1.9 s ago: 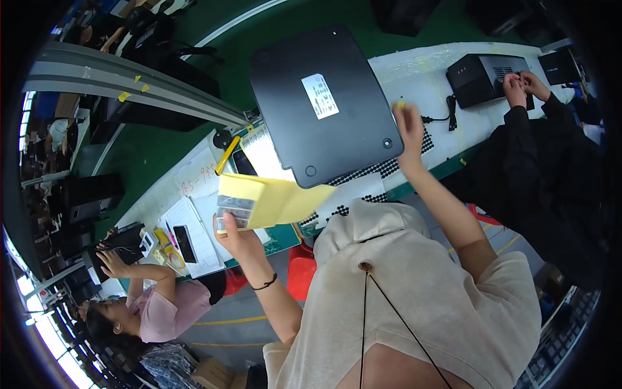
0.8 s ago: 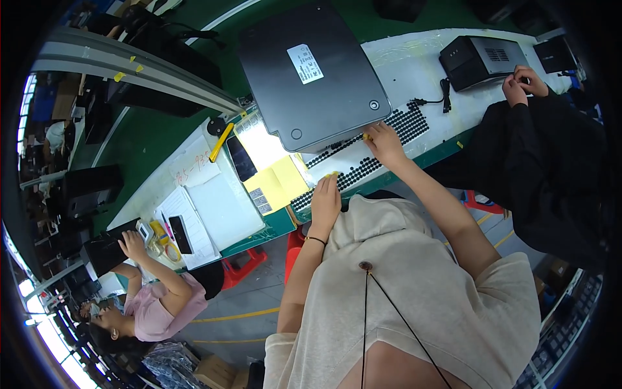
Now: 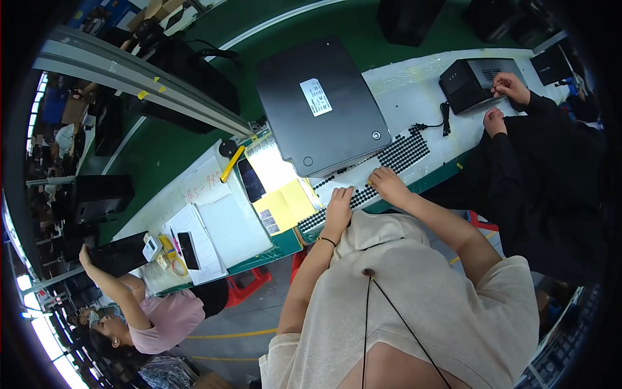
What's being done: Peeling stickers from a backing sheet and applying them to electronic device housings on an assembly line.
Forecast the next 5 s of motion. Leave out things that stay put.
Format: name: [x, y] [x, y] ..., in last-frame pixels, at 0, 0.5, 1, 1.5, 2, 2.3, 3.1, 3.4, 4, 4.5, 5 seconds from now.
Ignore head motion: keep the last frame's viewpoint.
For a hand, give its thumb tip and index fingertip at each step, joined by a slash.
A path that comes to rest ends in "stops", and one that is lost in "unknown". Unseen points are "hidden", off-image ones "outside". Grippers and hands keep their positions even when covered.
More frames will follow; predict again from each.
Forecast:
left hand: [345, 204]/[352, 190] [349, 207]/[354, 197] [309, 192]/[303, 183] [268, 162]/[252, 155] [260, 72]/[238, 55] [261, 70]/[248, 47] [252, 109]/[254, 78] [245, 145]/[229, 128] [275, 166]/[232, 147] [294, 167]/[270, 144] [298, 180]/[285, 162]
right hand: [374, 187]/[371, 181] [368, 73]/[371, 66] [329, 41]/[332, 33] [335, 44]/[340, 38] [342, 58]/[350, 55] [343, 59]/[350, 54] [353, 75]/[358, 68] [378, 139]/[384, 132] [372, 161]/[378, 144] [369, 160]/[374, 142] [365, 157]/[369, 130]

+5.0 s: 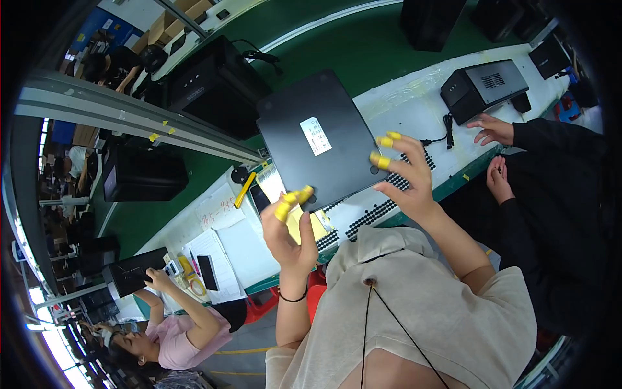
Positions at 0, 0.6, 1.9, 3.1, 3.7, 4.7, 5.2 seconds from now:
black device housing: [319, 141] [319, 130] [362, 5] stops
black device housing: [216, 89] [216, 89] [216, 89] [236, 61] [257, 43] [295, 31] [354, 75]
left hand: [307, 213]/[293, 201] [292, 197]/[264, 181] [286, 203]/[278, 195] [275, 164]/[271, 159] [261, 130]/[263, 124] [286, 16]/[247, 12] [352, 89]/[306, 43]
right hand: [369, 187]/[371, 162] [324, 87]/[331, 73] [281, 18]/[291, 0] [283, 18]/[273, 24] [316, 21]/[304, 23] [370, 62]/[354, 69] [374, 73]/[359, 85]

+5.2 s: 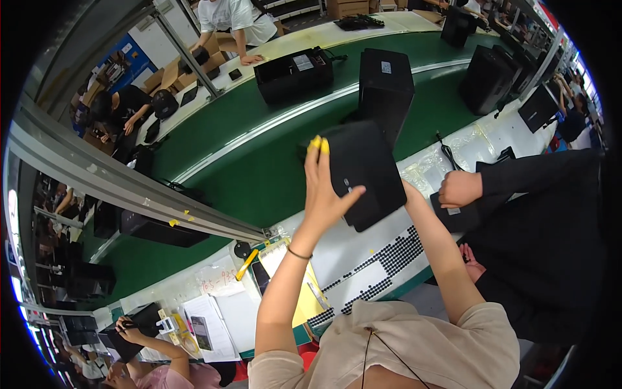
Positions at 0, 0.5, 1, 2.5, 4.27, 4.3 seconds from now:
black device housing: [362, 175] [348, 223] [351, 217] [341, 239] stops
mostly used yellow sticker backing sheet: [306, 303] [306, 303] [306, 303] [323, 339] [401, 316] [401, 315]
left hand: [359, 190]/[322, 145] [346, 221]/[310, 211] [373, 271]/[309, 256] [305, 337]/[302, 337] [387, 322]/[399, 310] [387, 322]/[399, 310]
right hand: [377, 161]/[360, 171] [369, 205]/[353, 212] [358, 201]/[353, 197] [352, 321]/[352, 321] [344, 230]/[334, 204] [343, 230]/[333, 204]

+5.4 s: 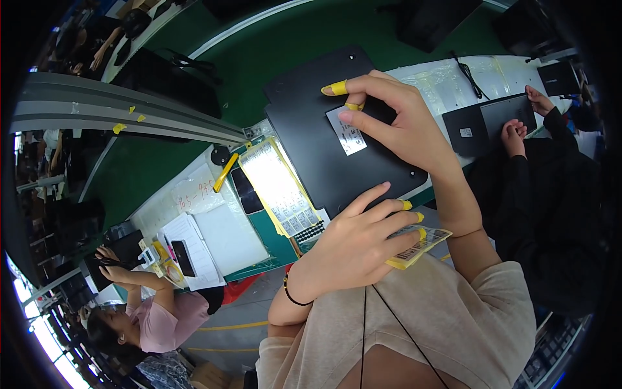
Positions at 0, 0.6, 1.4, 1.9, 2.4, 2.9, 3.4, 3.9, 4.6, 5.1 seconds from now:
mostly used yellow sticker backing sheet: [416, 247] [404, 270] [275, 209] stops
left hand: [393, 255]/[413, 241] [373, 269]/[385, 253] [340, 219]/[341, 207] [351, 209]/[356, 200] [336, 221]/[335, 221] [335, 214]/[330, 213] [318, 209]/[314, 209] [322, 209]/[314, 206] [325, 215]/[309, 193] [337, 200]/[303, 172]
right hand: [346, 121]/[337, 96] [352, 67]/[342, 45] [371, 202]/[370, 199] [391, 193]/[392, 184] [389, 197]/[389, 194] [422, 160]/[429, 158] [406, 187]/[421, 170] [398, 188]/[412, 167] [426, 149]/[437, 126] [366, 56]/[360, 37]

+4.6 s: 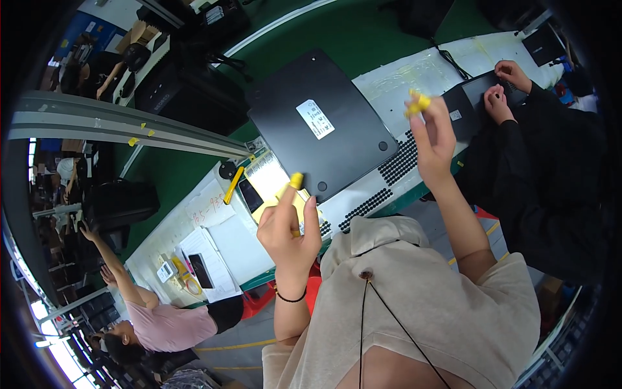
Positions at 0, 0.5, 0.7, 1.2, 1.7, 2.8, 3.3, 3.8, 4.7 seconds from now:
black device housing: [322, 124] [322, 124] [322, 124] [322, 124] [322, 124] [318, 125] [302, 60] [295, 19] [296, 5]
black device housing: [194, 95] [194, 95] [194, 95] [194, 95] [194, 95] [194, 95] [194, 95] [194, 95] [219, 69]
left hand: [313, 200]/[295, 179] [325, 186]/[291, 165] [326, 186]/[293, 164] [326, 187]/[295, 165] [250, 137]/[208, 124] [243, 167]/[222, 149] [244, 184]/[244, 177] [253, 187]/[253, 181] [272, 185]/[274, 181]
right hand: [397, 125]/[402, 101] [328, 56]/[319, 41] [321, 53]/[312, 44] [336, 66]/[314, 58] [307, 59]/[297, 41] [329, 95]/[329, 66] [303, 9]/[303, 4] outside [223, 31]/[241, 22]

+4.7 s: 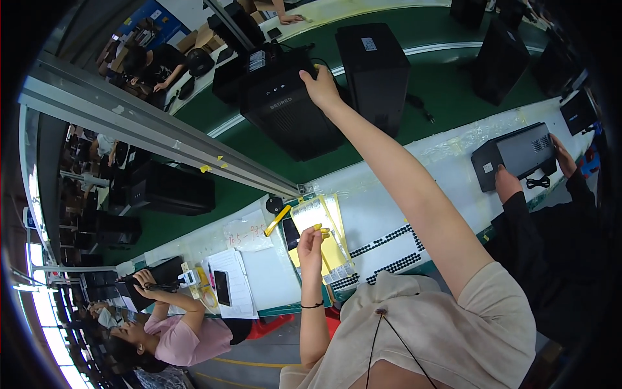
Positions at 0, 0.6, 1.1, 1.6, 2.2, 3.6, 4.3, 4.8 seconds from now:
black device housing: [292, 113] [297, 134] [355, 184] [360, 177] [379, 185] [360, 205] stops
mostly used yellow sticker backing sheet: [328, 257] [328, 257] [328, 257] [328, 257] [309, 257] [300, 303] [342, 349] [355, 290]
yellow sheet full of silver labels: [313, 216] [313, 216] [313, 216] [313, 216] [313, 216] [294, 267] [333, 292] [338, 258]
left hand: [318, 232]/[320, 228] [294, 199]/[305, 195] [320, 220]/[333, 214] [371, 234]/[328, 205] [330, 259]/[317, 243] [300, 297]/[298, 305] [363, 337]/[349, 323] [311, 292]/[324, 279]
right hand: [299, 74]/[316, 67] [344, 124]/[356, 108] [390, 172]/[378, 179] [389, 147]/[377, 152] [394, 154]/[383, 160] [411, 250]/[410, 249] [367, 318]/[369, 320] [389, 321]/[392, 325]

